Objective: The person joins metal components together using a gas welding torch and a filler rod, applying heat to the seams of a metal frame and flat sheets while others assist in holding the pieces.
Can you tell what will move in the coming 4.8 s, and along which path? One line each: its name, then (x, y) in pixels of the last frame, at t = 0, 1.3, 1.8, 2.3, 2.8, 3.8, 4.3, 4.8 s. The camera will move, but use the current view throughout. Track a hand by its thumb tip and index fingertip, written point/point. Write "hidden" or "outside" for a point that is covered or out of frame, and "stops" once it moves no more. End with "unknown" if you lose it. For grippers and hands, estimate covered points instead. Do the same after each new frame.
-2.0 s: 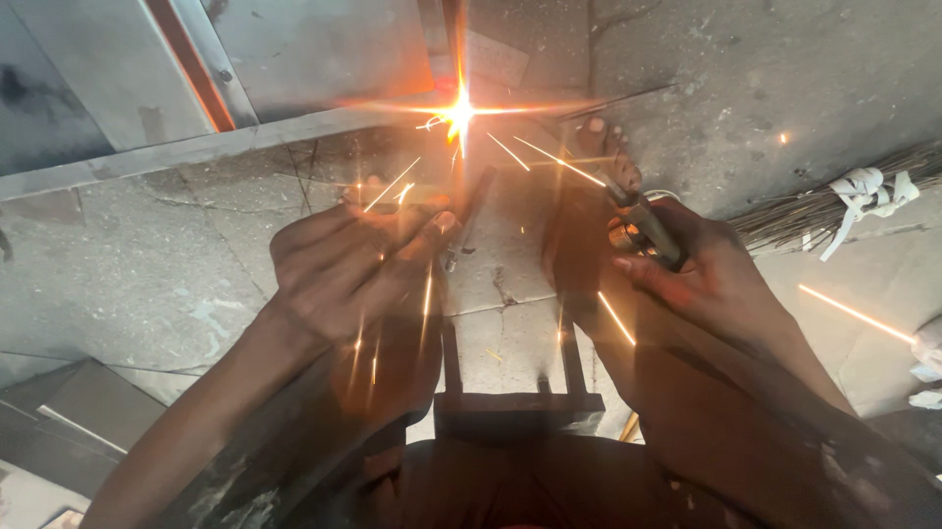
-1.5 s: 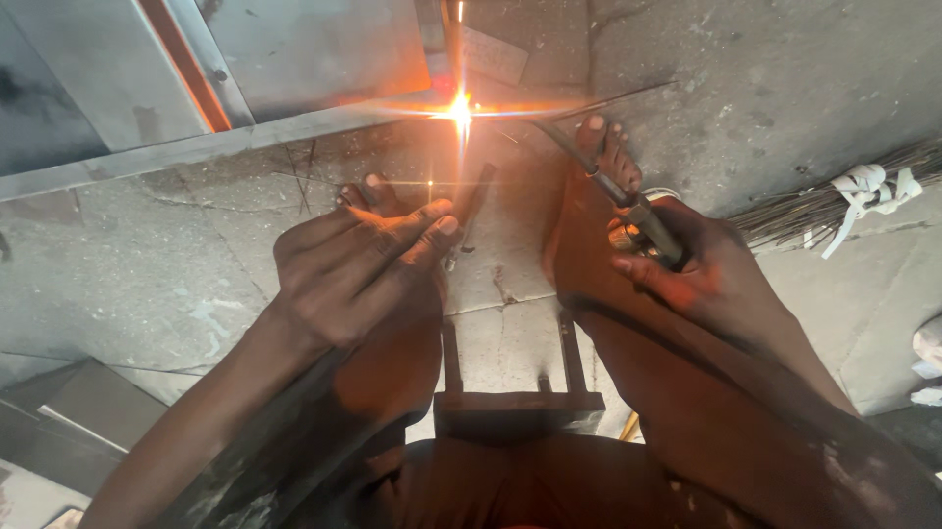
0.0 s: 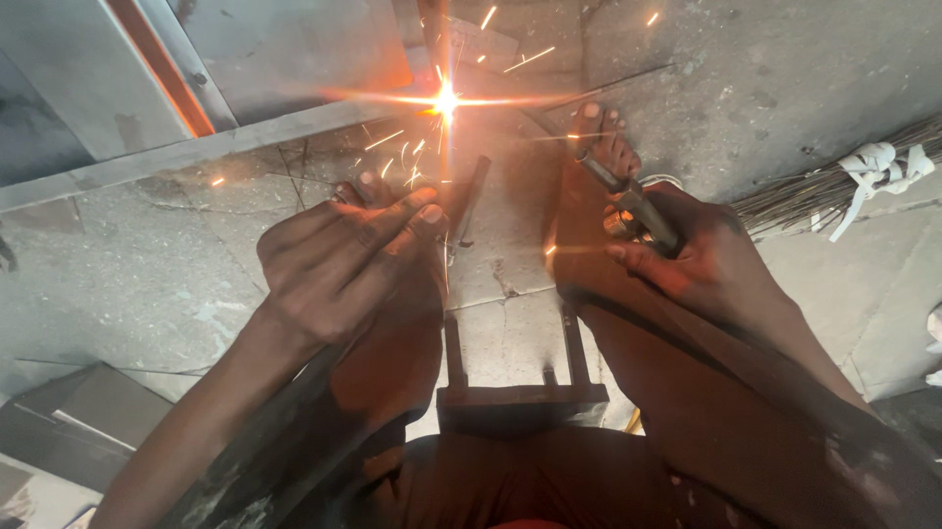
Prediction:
gas welding torch: (629, 197) (646, 186) (638, 193) stops
thin filler rod: (443, 157) (454, 160) (451, 157) (453, 156) (456, 153) (457, 145) stops
left hand: (408, 220)/(431, 210) (428, 230)/(437, 212) (414, 216)/(434, 207) (406, 210)/(436, 202) (414, 212)/(438, 204) (427, 194)/(442, 190) stops
right hand: (614, 254)/(623, 213) (634, 242)/(652, 194) (631, 253)/(644, 209) (629, 251)/(640, 199) (623, 248)/(635, 194) (624, 250)/(640, 206) stops

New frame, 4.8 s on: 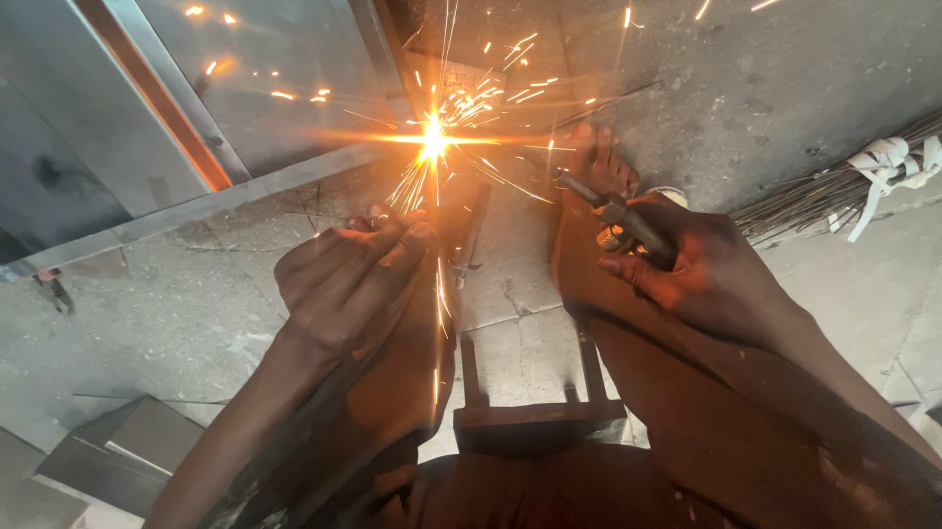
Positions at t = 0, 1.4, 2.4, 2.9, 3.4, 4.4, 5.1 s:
gas welding torch: (612, 210) (757, 133) (523, 192) (522, 195) (531, 192) (527, 193) (517, 196)
thin filler rod: (430, 185) outside (156, 180) (192, 178) (178, 187) stops
framed sheet metal panel: (144, 79) (73, 20) outside stops
left hand: (407, 234)/(415, 227) outside (145, 201)/(111, 181) (170, 201)/(141, 189) (163, 203)/(128, 192) (160, 201)/(124, 196) (173, 208)/(136, 197)
right hand: (606, 266)/(622, 225) (715, 203)/(732, 154) (519, 250)/(543, 211) (526, 253)/(537, 224) (533, 246)/(542, 220) (524, 243)/(545, 224) (517, 247)/(535, 235)

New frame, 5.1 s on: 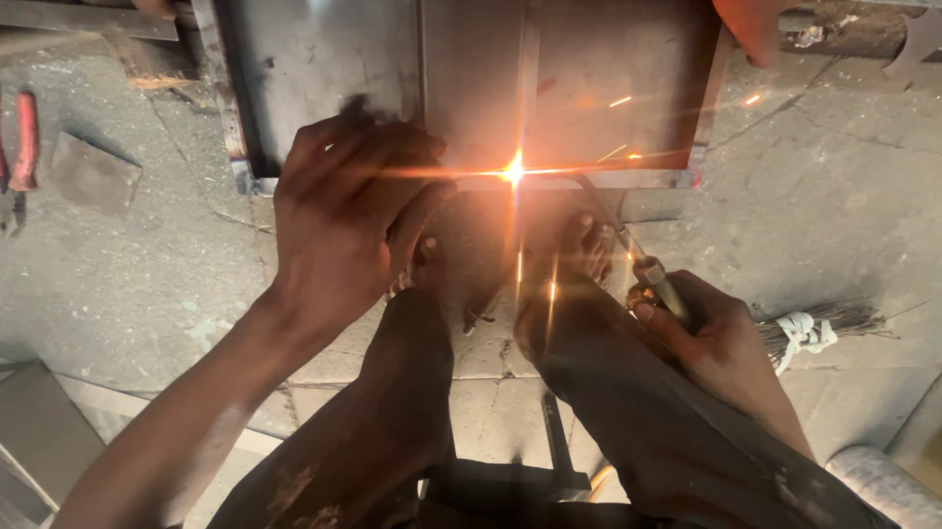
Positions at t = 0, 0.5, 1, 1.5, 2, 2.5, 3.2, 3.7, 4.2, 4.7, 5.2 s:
thin filler rod: (473, 173) (472, 172) (473, 171) (470, 168) (468, 173) (465, 169) (464, 169) (462, 169) (459, 176) stops
left hand: (447, 187)/(434, 168) (447, 189)/(434, 166) (446, 188)/(433, 165) (443, 187)/(432, 163) (438, 185)/(434, 165) (440, 188)/(425, 168) (436, 188)/(428, 169) (436, 184)/(428, 165) (429, 190)/(420, 173) (418, 197)/(417, 184) (410, 204)/(417, 181)
right hand: (644, 309)/(646, 305) (643, 309)/(644, 299) (641, 306)/(646, 296) (643, 308)/(644, 301) (644, 310)/(641, 289) (643, 307)/(640, 281) (642, 306)/(641, 284) (633, 318)/(636, 285) (630, 318)/(640, 298) stops

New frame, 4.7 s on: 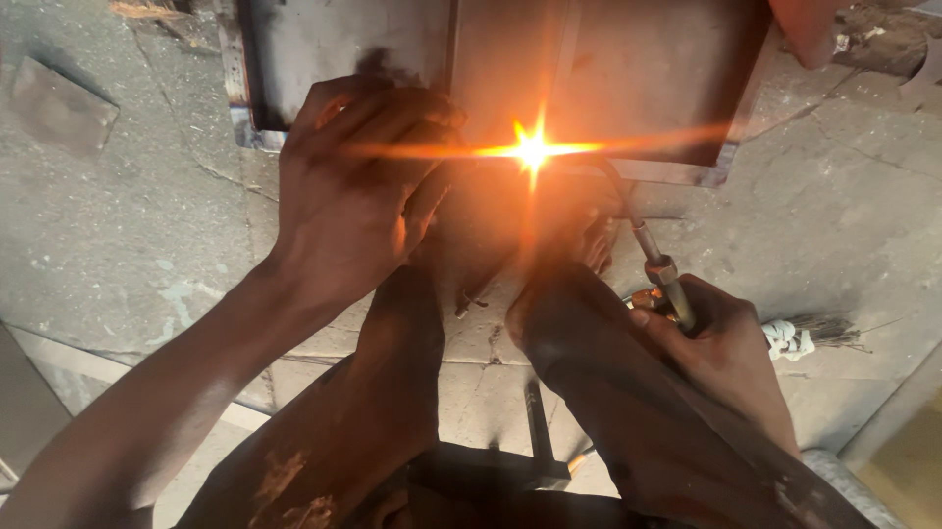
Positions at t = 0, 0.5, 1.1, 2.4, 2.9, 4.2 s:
left hand: (445, 168)/(447, 153) (434, 176)/(447, 150) (444, 172)/(460, 136) (434, 180)/(463, 136) (440, 174)/(463, 134) (426, 187)/(466, 139)
right hand: (640, 315)/(646, 302) (642, 317)/(648, 299) (632, 309)/(643, 301) (645, 299)/(644, 282) (643, 296)/(640, 276) (641, 295)/(638, 277)

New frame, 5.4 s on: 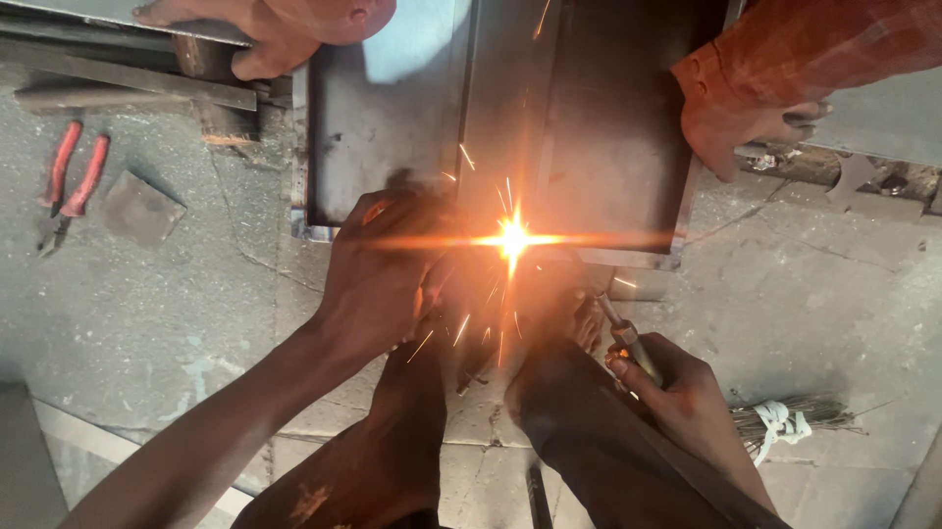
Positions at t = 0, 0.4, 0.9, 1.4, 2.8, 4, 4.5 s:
gas welding torch: (624, 332) (625, 332) (654, 307) (621, 328) (597, 325) stops
thin filler rod: (478, 240) (477, 234) (410, 205) (415, 222) (431, 223) (427, 227) (425, 231)
left hand: (439, 267)/(469, 229) (440, 256)/(459, 241) (376, 219)/(367, 208) (379, 238)/(368, 229) (404, 244)/(409, 225) (393, 239)/(396, 227) (395, 240)/(395, 228)
right hand: (619, 362)/(618, 355) (619, 360)/(620, 343) (640, 357)/(648, 312) (614, 358)/(626, 341) (589, 347)/(602, 353) (582, 344)/(588, 345) (583, 345)/(590, 344)

